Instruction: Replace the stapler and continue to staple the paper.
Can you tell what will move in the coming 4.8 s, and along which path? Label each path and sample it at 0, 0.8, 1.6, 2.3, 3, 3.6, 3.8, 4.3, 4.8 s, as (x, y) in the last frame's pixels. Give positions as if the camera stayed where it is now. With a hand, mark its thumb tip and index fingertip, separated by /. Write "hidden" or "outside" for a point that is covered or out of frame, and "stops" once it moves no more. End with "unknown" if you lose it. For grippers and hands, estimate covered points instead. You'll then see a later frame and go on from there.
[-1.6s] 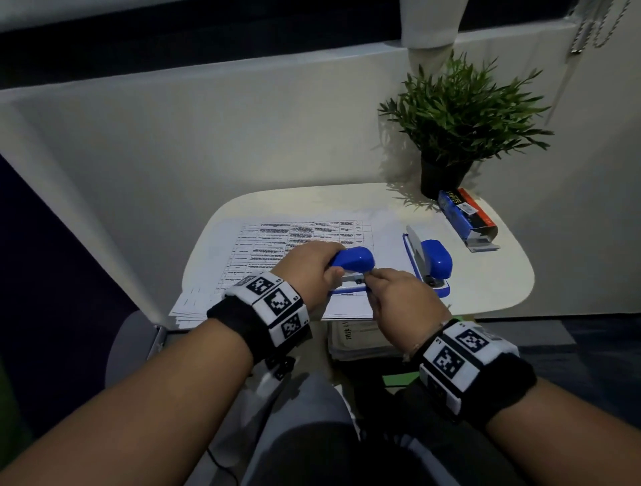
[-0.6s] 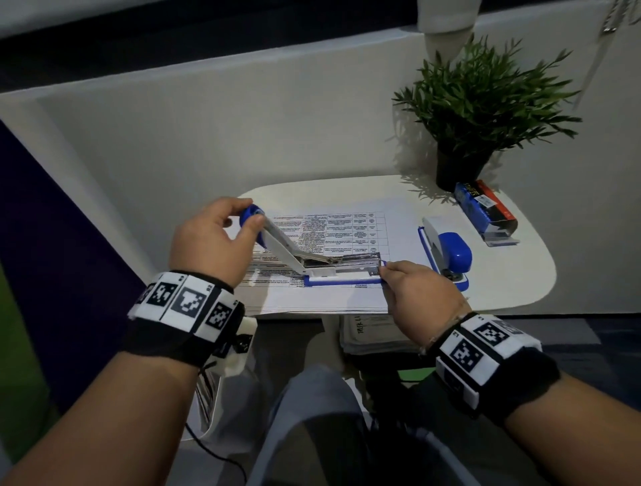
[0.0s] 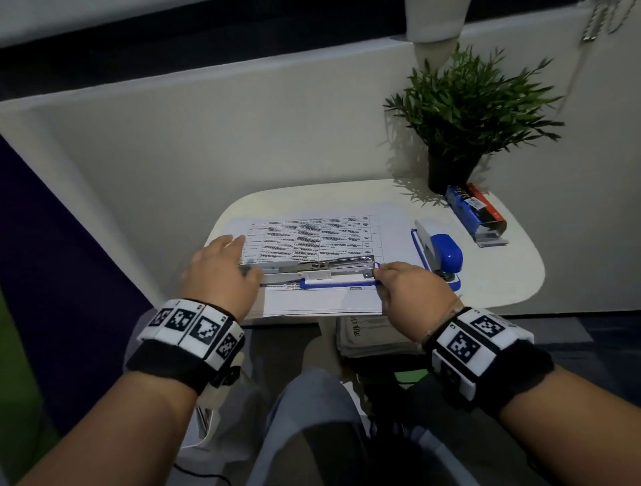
blue and white stapler: (306, 273) (318, 274) (318, 274) (318, 274) (318, 274) (318, 274) (318, 274) (307, 277) (318, 270)
strip of staples: hidden hidden hidden (364, 242) (352, 259) (352, 261) (349, 263) hidden hidden
left hand: (256, 263)/(240, 233) (338, 268)/(328, 230) (310, 271)/(306, 247) (305, 263)/(307, 254) (303, 264)/(307, 263) (302, 264)/(302, 268) (301, 264)/(305, 267) (269, 281)/(266, 243) (313, 241)/(315, 192)
right hand: (381, 283)/(367, 270) (467, 235)/(489, 219) (470, 246)/(496, 239) (360, 241)/(378, 244) (360, 256)/(368, 251) (360, 264)/(367, 252) (361, 259)/(335, 251) (363, 271)/(360, 259) (367, 274)/(359, 252)

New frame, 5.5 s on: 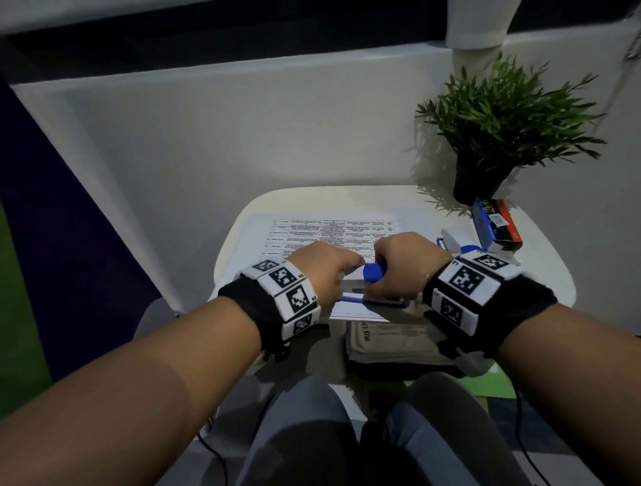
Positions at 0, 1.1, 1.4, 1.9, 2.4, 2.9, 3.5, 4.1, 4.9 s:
blue and white stapler: (361, 282) (357, 257) (357, 259) (358, 259) (356, 259) (342, 169) (147, 163) (44, 207) (212, 149)
printed paper sheets: (330, 236) (330, 236) (297, 255) (289, 250) (300, 255) (226, 226) (109, 377) (20, 418) (118, 370)
left hand: (342, 285)/(364, 263) (229, 294)/(205, 289) (220, 278)/(208, 286) (231, 253)/(233, 246) (249, 261)/(242, 258) (148, 155)/(148, 138) (115, 282)/(136, 259) (54, 312)/(78, 283) (99, 280)/(98, 247)
right hand: (364, 287)/(380, 268) (349, 230)/(350, 261) (351, 233)/(352, 262) (351, 233)/(352, 259) (346, 227)/(350, 264) (349, 144)/(338, 168) (113, 97)/(149, 117) (22, 148)/(69, 197) (242, 91)/(220, 109)

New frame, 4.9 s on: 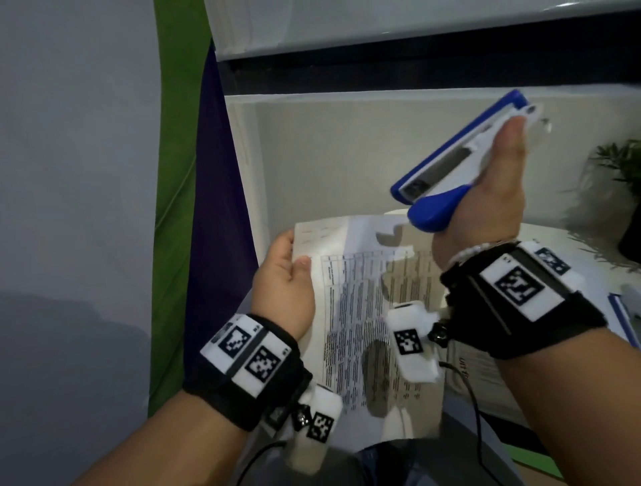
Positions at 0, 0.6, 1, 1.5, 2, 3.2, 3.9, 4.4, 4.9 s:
blue and white stapler: (461, 165) (464, 284) (463, 277) (455, 212) (447, 211) (468, 282) (480, 219) (417, 217) (411, 220)
printed paper sheets: (366, 331) (389, 363) (401, 352) (413, 354) (415, 350) (405, 371) (404, 362) stops
left hand: (305, 255)/(318, 229) (372, 316)/(393, 317) (371, 283)/(375, 278) (386, 272)/(392, 282) (401, 276)/(409, 276) (357, 321)/(390, 304) (351, 289)/(361, 277) (363, 291)/(375, 292) (360, 294)/(375, 294)
right hand: (504, 120)/(472, 133) (496, 250)/(456, 260) (479, 240)/(447, 250) (462, 176)/(443, 186) (459, 170)/(455, 206) (490, 241)/(459, 257) (496, 183)/(471, 206) (416, 177)/(416, 215) (404, 186)/(413, 215)

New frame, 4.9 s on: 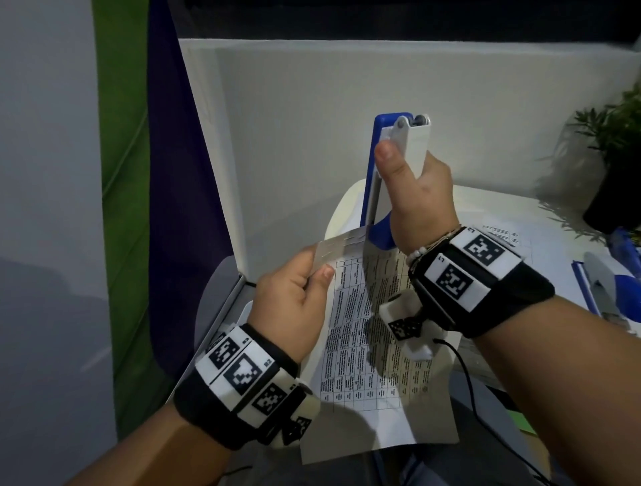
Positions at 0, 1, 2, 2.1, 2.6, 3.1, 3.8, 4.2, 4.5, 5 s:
blue and white stapler: (386, 180) (427, 245) (364, 195) (363, 191) (430, 167) (419, 235) (415, 216) (403, 233) stops
printed paper sheets: (371, 336) (361, 329) (358, 342) (356, 338) (347, 325) (355, 331) (282, 258) (197, 276) (228, 304) (247, 318)
left hand: (329, 263)/(345, 263) (302, 292)/(332, 274) (313, 269)/(330, 245) (314, 267)/(332, 242) (277, 256)/(284, 232) (295, 284)/(324, 273) (210, 220)/(200, 248) (157, 255)/(165, 250) (197, 303)/(204, 290) (232, 333)/(230, 332)
right hand: (378, 140)/(388, 175) (421, 222)/(427, 239) (353, 171)/(362, 196) (352, 170)/(363, 194) (437, 135)/(430, 154) (410, 211)/(418, 230) (426, 179)/(412, 196) (410, 203)/(394, 215) stops

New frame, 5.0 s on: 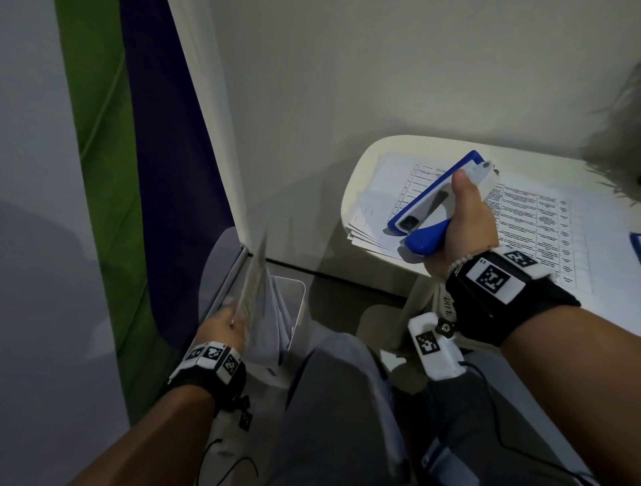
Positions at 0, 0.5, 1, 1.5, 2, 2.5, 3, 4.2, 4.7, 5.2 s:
blue and white stapler: (439, 203) (437, 204) (497, 200) (495, 215) (496, 215) (494, 215) (495, 216) (438, 109) (384, 123) (485, 75)
printed paper sheets: (516, 222) (516, 222) (516, 222) (516, 222) (516, 222) (516, 222) (516, 203) hidden hidden (371, 385)
left hand: (239, 312)/(236, 310) (338, 223)/(332, 207) (366, 223)/(354, 214) (386, 228)/(354, 220) (386, 233)/(355, 228) (386, 231)/(361, 211) (390, 210)/(375, 191) (311, 211)/(337, 184) (309, 219)/(323, 189) (261, 212)/(273, 205)
right hand: (449, 169)/(424, 185) (450, 170)/(428, 188) (522, 162)/(489, 189) (515, 181)/(490, 199) (514, 183)/(493, 201) (514, 183)/(491, 199) (521, 178)/(492, 197) (436, 45)/(404, 90) (377, 58)/(384, 116) outside/(486, 44)

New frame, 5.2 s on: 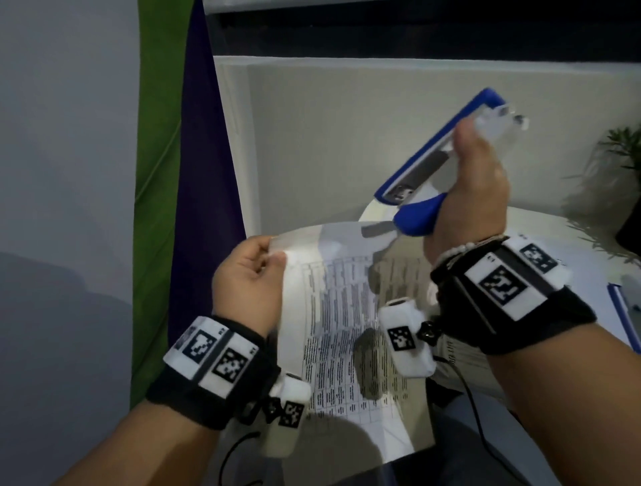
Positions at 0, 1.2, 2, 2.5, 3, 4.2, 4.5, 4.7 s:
blue and white stapler: (443, 163) (491, 215) (399, 203) (395, 204) (492, 159) (454, 190) (416, 195) (418, 200)
printed paper sheets: (346, 341) (416, 325) (371, 340) (367, 341) (336, 221) (403, 339) (405, 352) (406, 352)
left hand: (282, 250)/(291, 245) (353, 256)/(361, 240) (350, 265)/(362, 246) (351, 273)/(358, 249) (256, 225)/(249, 207) (312, 264)/(329, 256) (341, 284)/(358, 304) (349, 289)/(362, 306)
right hand: (454, 119)/(443, 144) (488, 195)/(481, 202) (397, 165)/(399, 194) (386, 172)/(391, 200) (494, 115)/(495, 123) (453, 164)/(438, 175) (399, 160)/(413, 187) (411, 168)/(417, 196)

